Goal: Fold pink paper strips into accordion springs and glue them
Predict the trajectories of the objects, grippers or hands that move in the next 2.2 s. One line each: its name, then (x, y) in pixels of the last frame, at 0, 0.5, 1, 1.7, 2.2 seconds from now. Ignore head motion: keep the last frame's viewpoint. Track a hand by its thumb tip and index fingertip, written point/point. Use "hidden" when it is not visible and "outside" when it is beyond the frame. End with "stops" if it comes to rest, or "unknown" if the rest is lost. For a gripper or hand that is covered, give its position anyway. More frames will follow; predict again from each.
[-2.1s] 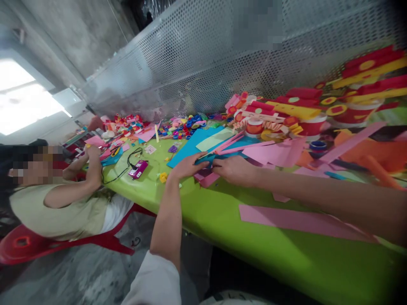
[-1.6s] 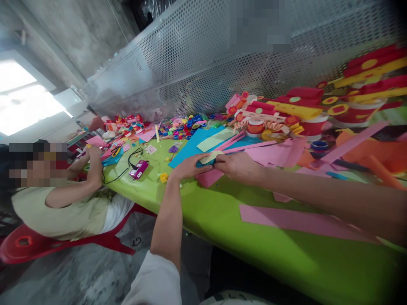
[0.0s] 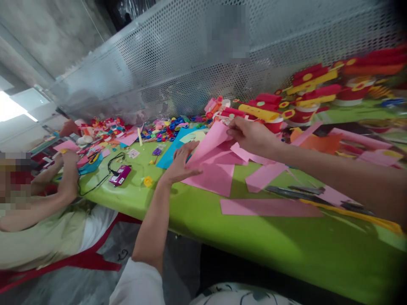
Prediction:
large pink paper sheet: (213, 146) (244, 141) (297, 133) (274, 183) (272, 194)
left hand: (205, 171)/(199, 143) (204, 168)/(202, 151) (201, 176)/(203, 157) (231, 213)/(236, 214) (253, 240)/(251, 216)

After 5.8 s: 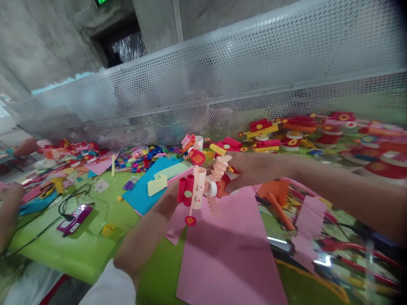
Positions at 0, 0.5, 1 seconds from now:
paper cup doll with peach face and red hat: hidden (204, 161) (187, 146)

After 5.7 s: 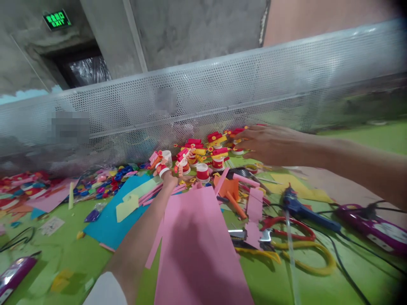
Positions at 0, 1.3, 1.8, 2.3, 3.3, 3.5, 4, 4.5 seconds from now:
large pink paper sheet: (197, 250) (208, 227) (205, 224) (200, 231) (200, 223) stops

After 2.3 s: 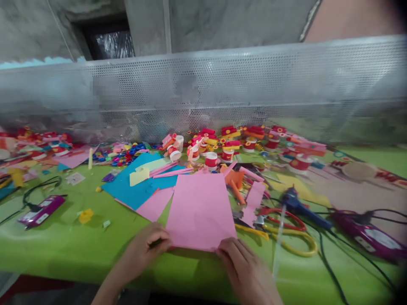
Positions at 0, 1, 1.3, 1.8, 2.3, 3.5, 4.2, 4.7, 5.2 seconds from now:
large pink paper sheet: (200, 212) (201, 205) (201, 203) (203, 204) (203, 205) (207, 205) (209, 205) (204, 206) (199, 208)
left hand: (170, 240)/(169, 248) (164, 243)/(160, 247) (162, 240)/(157, 250) (164, 242)/(157, 249) (165, 241)/(158, 249) (169, 255)/(175, 255) (198, 288)/(188, 245) (207, 300)/(196, 241) (205, 299)/(206, 251)
right hand: (220, 249)/(218, 255) (229, 245)/(233, 250) (231, 243)/(234, 249) (230, 246)/(234, 250) (232, 244)/(235, 249) (234, 257)/(225, 248) unknown

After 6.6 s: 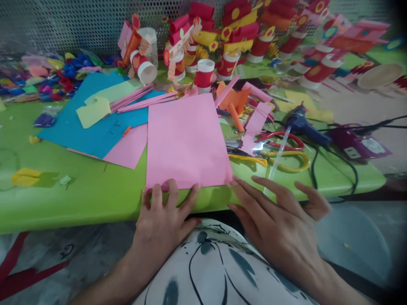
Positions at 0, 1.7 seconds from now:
left hand: (193, 215)/(198, 184) (143, 197)/(146, 185)
right hand: (234, 201)/(230, 185) (237, 183)/(226, 180)

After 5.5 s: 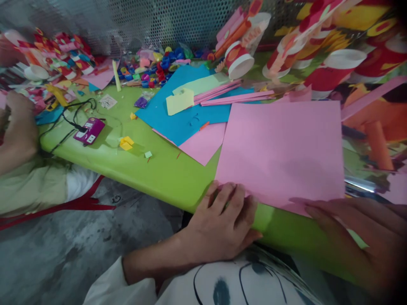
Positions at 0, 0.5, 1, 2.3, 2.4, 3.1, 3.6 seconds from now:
left hand: (258, 236)/(254, 197) (256, 232)/(284, 205) (253, 233)/(268, 202) (261, 235)/(259, 196) (262, 235)/(262, 199) (269, 243)/(279, 207) (254, 233)/(265, 207)

